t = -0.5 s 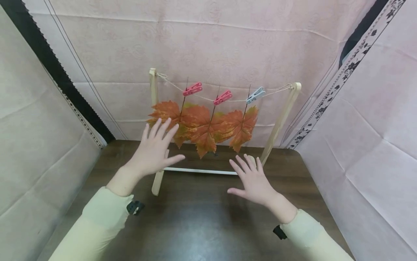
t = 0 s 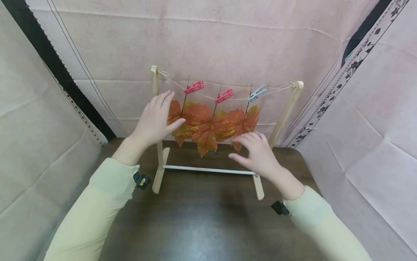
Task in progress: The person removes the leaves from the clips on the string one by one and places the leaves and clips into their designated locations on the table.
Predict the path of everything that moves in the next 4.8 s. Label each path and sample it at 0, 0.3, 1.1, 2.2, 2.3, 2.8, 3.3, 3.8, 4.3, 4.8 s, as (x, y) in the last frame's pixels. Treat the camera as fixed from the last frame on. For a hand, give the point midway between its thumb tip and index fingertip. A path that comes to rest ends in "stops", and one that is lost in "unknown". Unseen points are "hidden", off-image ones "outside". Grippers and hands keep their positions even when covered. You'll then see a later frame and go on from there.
orange maple leaf: (177, 120) (177, 120) (177, 120) (173, 133) (172, 133) (168, 134) (167, 134) (168, 134) (163, 134) (148, 136)
red clothespin: (194, 87) (194, 87) (194, 87) (192, 90) (192, 90) (192, 90) (194, 87) (196, 82) (203, 79) (204, 81)
left hand: (178, 107) (180, 100) (186, 105) (181, 113) (181, 113) (181, 113) (182, 112) (182, 112) (176, 113) (159, 116)
right hand: (229, 149) (224, 115) (195, 81) (195, 87) (195, 87) (196, 88) (198, 84) (201, 79) (209, 77) (210, 79)

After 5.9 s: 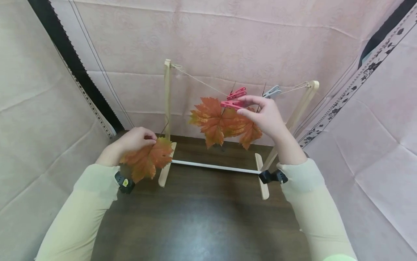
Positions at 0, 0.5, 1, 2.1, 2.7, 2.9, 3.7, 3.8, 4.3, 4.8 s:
orange maple leaf: (149, 157) (148, 172) (150, 177) (151, 191) (152, 195) (152, 195) (151, 203) (151, 203) (150, 205) (149, 209)
red clothespin: (231, 105) (242, 138) (249, 162) (260, 191) (262, 198) (262, 199) (264, 203) stops
left hand: (155, 143) (152, 160) (149, 170) (153, 183) (154, 189) (154, 189) (154, 191) (155, 192) (158, 191) (165, 171)
right hand: (237, 105) (246, 139) (252, 163) (262, 192) (265, 201) (265, 202) (267, 206) (267, 206) (270, 200) (276, 180)

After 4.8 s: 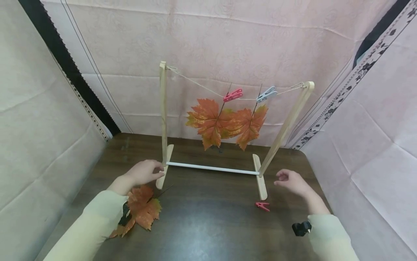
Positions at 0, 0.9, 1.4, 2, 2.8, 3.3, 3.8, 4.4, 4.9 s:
orange maple leaf: (210, 123) (210, 123) (210, 123) (210, 123) (213, 131) (215, 130) (215, 130) (210, 129) (206, 131)
left hand: (162, 173) (187, 132) (198, 114) (206, 103) (219, 110) (219, 111) (223, 113) (219, 112) (218, 113)
right hand: (274, 180) (262, 125) (255, 94) (237, 88) (234, 94) (234, 94) (234, 94) (235, 96) (238, 93)

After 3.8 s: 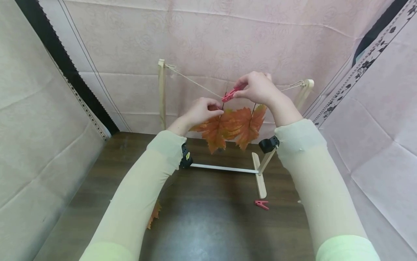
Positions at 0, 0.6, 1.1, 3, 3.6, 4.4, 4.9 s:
orange maple leaf: (214, 129) (210, 128) (205, 130) (166, 151) (150, 165) (141, 184) (140, 202)
red clothespin: (230, 95) (230, 96) (232, 93) (252, 103) (257, 132) (254, 147) (260, 155)
left hand: (222, 112) (218, 111) (217, 112) (178, 137) (162, 153) (153, 170) (151, 186)
right hand: (233, 93) (234, 94) (237, 91) (257, 104) (261, 134) (259, 148) (264, 156)

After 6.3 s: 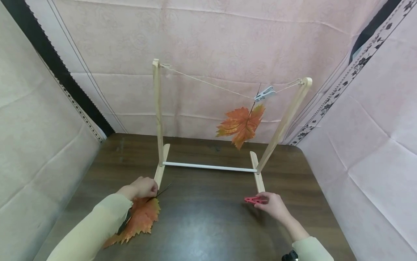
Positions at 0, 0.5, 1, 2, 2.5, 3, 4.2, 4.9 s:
orange maple leaf: (139, 217) (139, 217) (139, 217) (123, 211) stops
orange maple leaf: (242, 124) (242, 124) (242, 124) (242, 124) (242, 124) (242, 124) (245, 122) (248, 132)
red clothespin: (253, 200) (252, 209) (254, 212) stops
left hand: (153, 195) (147, 196) (150, 192) (182, 162) (198, 138) (217, 122) (243, 112) (251, 116)
right hand: (254, 201) (253, 209) (256, 215) (267, 169) (279, 140) (286, 109) (265, 90) (266, 93)

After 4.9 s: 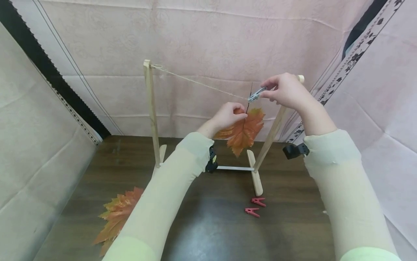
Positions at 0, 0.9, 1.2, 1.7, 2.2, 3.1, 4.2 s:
orange maple leaf: (243, 131) (237, 132) (232, 138) (218, 147) (197, 163) (152, 186) hidden
light blue clothespin: (257, 94) (257, 89) (260, 84) (268, 83) (269, 107) (260, 157) hidden
left hand: (245, 115) (242, 117) (238, 122) (226, 132) (206, 146) (162, 172) unknown
right hand: (259, 91) (261, 87) (266, 80) (276, 82) (274, 108) (262, 157) unknown

